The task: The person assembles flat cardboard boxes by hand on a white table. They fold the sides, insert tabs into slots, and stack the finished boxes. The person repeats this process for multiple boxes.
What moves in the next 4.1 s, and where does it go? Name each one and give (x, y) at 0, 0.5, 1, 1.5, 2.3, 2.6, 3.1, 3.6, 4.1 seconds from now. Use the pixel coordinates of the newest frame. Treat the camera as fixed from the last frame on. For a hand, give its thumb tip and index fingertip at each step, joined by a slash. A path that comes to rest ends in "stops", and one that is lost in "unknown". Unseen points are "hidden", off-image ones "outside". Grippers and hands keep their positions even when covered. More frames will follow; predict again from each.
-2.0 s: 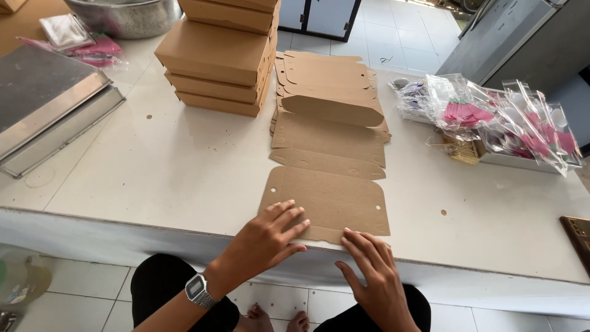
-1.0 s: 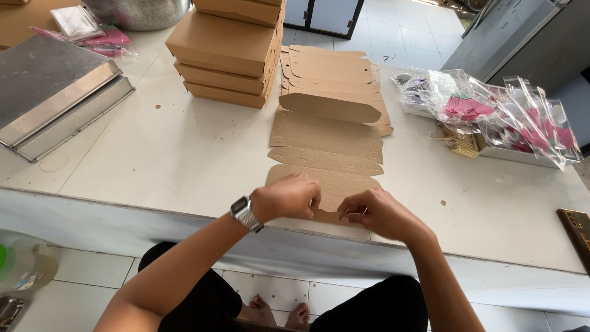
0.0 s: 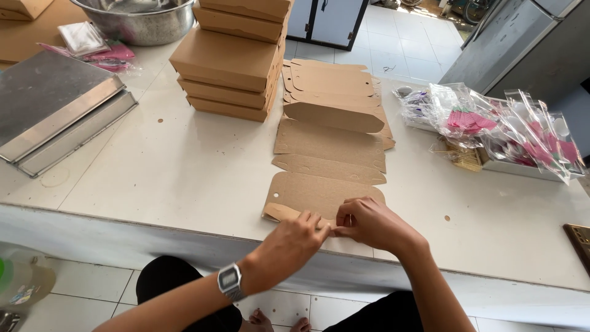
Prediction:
left hand: (309, 234)/(319, 232) (339, 291)/(330, 226) (326, 300)/(338, 230) (322, 294)/(338, 230) (330, 288)/(321, 227) (315, 268)/(313, 227) (276, 248)/(298, 228) (290, 242)/(319, 224) (298, 252)/(313, 226)
right hand: (333, 233)/(346, 232) (331, 231)/(348, 228) (340, 233)/(358, 221) (355, 235)/(368, 227) (334, 246)/(332, 230) (340, 257)/(336, 232) (339, 257)/(335, 232) (317, 254)/(322, 224) (357, 254)/(353, 232)

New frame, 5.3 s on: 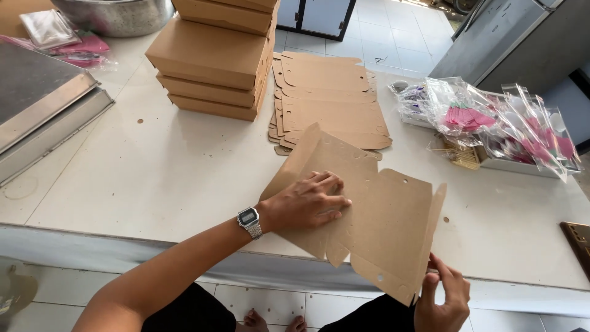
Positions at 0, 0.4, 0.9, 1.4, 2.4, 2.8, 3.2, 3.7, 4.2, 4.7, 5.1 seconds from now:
brown cardboard box blank: (355, 212) (350, 208) (348, 202) (349, 191) (328, 123) (320, 133) (325, 132) (358, 100) (321, 203) (317, 210) (317, 194)
left hand: (343, 215)/(348, 207) (332, 204)/(352, 200) (340, 216)/(355, 202) (333, 201)/(348, 204) (289, 176)/(301, 180) (290, 181)/(302, 185) (330, 138)/(344, 145) (330, 119)/(345, 129) (294, 109)/(323, 111) (309, 178)/(311, 180) (286, 172)/(295, 158)
right hand: (429, 273)/(432, 256) (430, 271)/(438, 249) (449, 260)/(413, 232) (367, 226)/(379, 207) (361, 132)/(366, 103) (355, 138)/(368, 110) (362, 140)/(368, 114) (406, 123)/(404, 108) (350, 175)/(338, 161) (339, 183)/(337, 181) (350, 175)/(347, 169)

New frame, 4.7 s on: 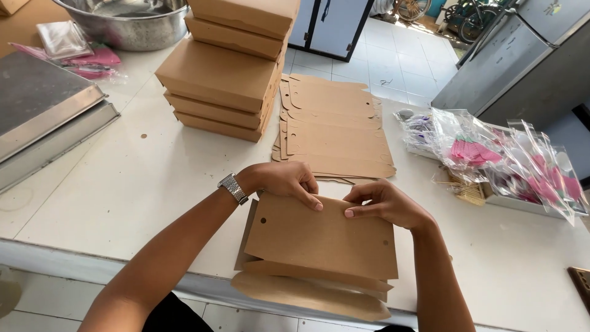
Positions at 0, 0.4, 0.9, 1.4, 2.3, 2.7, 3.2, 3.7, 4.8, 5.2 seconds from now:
brown cardboard box blank: (321, 240) (321, 224) (320, 229) (312, 232) (312, 245) (317, 249) (321, 267) (322, 262) (327, 247) (327, 241)
left hand: (315, 206)/(316, 208) (291, 199)/(301, 184) (295, 197)/(305, 188) (297, 197)/(302, 194) (311, 205)/(314, 204) (303, 211)/(302, 208) (313, 228)/(315, 225) (325, 219)/(324, 219) (326, 206)/(329, 204) (310, 198)/(314, 196)
right hand: (345, 214)/(342, 211) (356, 206)/(354, 199) (362, 202)/(360, 201) (382, 178)/(361, 188) (359, 203)/(356, 209) (356, 207)/(363, 218) (353, 222)/(353, 228) (341, 221)/(341, 227) (345, 205)/(351, 214) (350, 202)/(354, 211)

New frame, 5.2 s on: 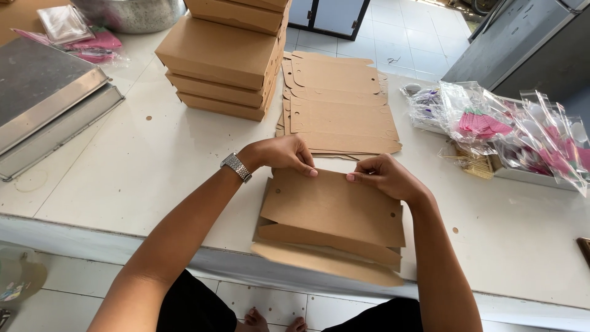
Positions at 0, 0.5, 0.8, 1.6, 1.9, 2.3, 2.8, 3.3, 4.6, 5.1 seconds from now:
brown cardboard box blank: (330, 217) (330, 208) (330, 207) (338, 200) (335, 224) (327, 225) (343, 190) (356, 131) (368, 102) (362, 110)
left hand: (313, 175)/(317, 173) (309, 164)/(309, 167) (304, 160)/(298, 162) (301, 154)/(298, 158) (325, 184)/(326, 186) (325, 173)/(326, 176) (319, 141)/(324, 139) (325, 122)/(327, 118) (310, 109)/(312, 110) (315, 123)/(333, 123)
right hand: (353, 178)/(357, 187) (363, 171)/(364, 182) (363, 170)/(365, 181) (377, 161)/(381, 173) (356, 168)/(361, 180) (356, 170)/(358, 180) (412, 125)/(381, 124) (395, 143)/(391, 111) (464, 121)/(439, 108) (477, 128)/(418, 118)

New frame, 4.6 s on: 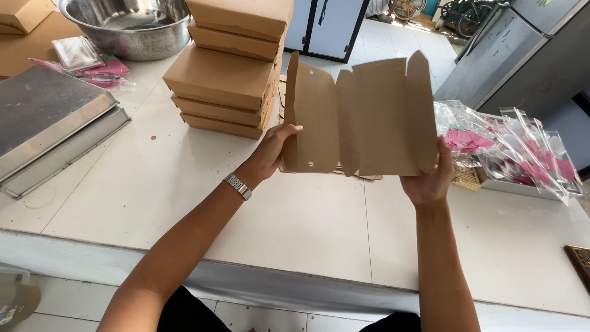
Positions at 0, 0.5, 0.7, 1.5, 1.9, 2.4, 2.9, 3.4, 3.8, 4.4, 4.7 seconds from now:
brown cardboard box blank: (358, 118) (352, 126) (350, 137) (318, 138) (357, 100) (331, 88) (331, 76) (337, 92) (342, 106) (345, 131) (328, 136)
left hand: (304, 125)/(307, 126) (310, 138)/(326, 138) (319, 147)/(334, 148) (321, 154)/(324, 142) (282, 143)/(284, 137) (301, 73)/(300, 77) (309, 23)/(303, 46) (317, 107)/outside (325, 88)/(319, 81) (322, 105)/(304, 116) (361, 116)/(333, 125)
right hand: (444, 133)/(421, 123) (456, 140)/(403, 132) (416, 157)/(385, 159) (345, 166)/(366, 127) (368, 84)/(377, 50) (367, 75)/(378, 46) (380, 75)/(388, 56) (379, 93)/(390, 74) (380, 98)/(389, 84) (376, 118)/(371, 108) (359, 117)/(351, 112)

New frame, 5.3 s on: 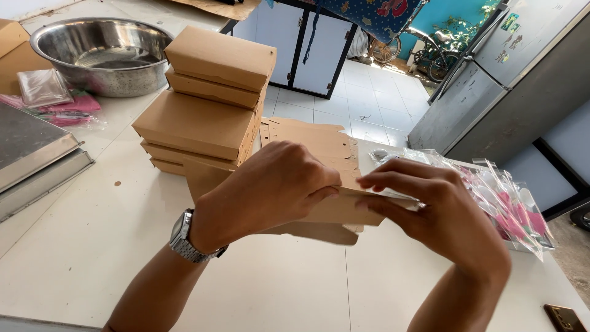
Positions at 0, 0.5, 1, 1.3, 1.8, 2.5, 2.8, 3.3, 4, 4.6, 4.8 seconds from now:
brown cardboard box blank: (300, 205) (318, 204) (324, 193) (321, 191) (328, 198) (342, 157) (326, 186) (322, 188) (317, 184) (325, 194) (327, 200)
left hand: (333, 181)/(302, 195) (341, 183)/(315, 191) (325, 163)/(312, 170) (312, 159)/(292, 169) (312, 170)/(310, 176) (341, 152)/(330, 160) (338, 164)/(325, 168) (325, 143)/(298, 157) (308, 147)/(294, 156) (304, 157)/(297, 172) (300, 168)/(274, 173)
right hand: (364, 200)/(357, 186) (359, 187)/(351, 191) (368, 170)/(365, 176) (367, 171)/(364, 179) (365, 177)/(366, 182) (367, 154)/(362, 157) (356, 166)/(351, 172) (355, 155)/(351, 160) (375, 162)/(374, 166) (380, 178)/(377, 174) (383, 176)/(383, 185)

